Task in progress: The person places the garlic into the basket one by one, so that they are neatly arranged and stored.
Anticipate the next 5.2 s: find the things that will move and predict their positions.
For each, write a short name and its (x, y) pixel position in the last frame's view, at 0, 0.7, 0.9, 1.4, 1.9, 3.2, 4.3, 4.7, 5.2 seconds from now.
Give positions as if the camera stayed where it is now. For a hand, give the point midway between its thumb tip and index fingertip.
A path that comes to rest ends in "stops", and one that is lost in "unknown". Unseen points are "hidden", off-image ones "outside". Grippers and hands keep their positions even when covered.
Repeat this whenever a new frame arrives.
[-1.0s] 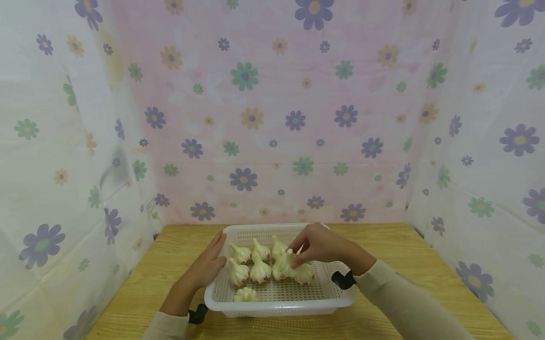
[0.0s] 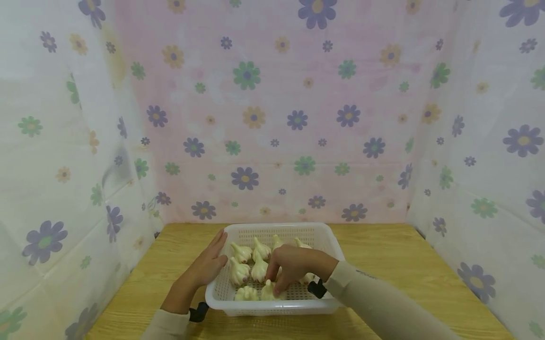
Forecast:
right hand: (274, 292) (268, 292) (268, 291) (266, 292) (269, 292) (286, 261) (353, 237) (355, 240) (356, 252)

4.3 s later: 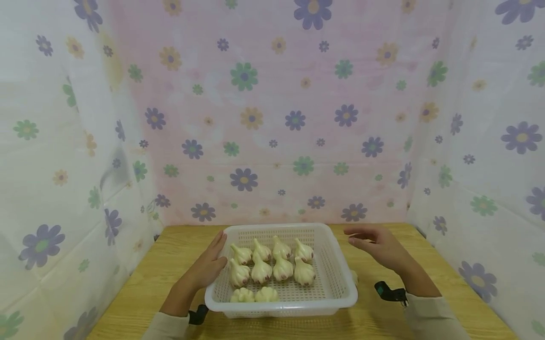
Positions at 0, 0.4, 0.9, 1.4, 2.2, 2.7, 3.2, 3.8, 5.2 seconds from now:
white garlic bulb: (354, 278) (354, 278) (354, 278) (353, 277) (356, 270) (358, 266) (356, 259) (352, 245) (303, 266)
right hand: (353, 236) (355, 240) (355, 252) (349, 273) (360, 271) (364, 264) (362, 259) (358, 242) (307, 263)

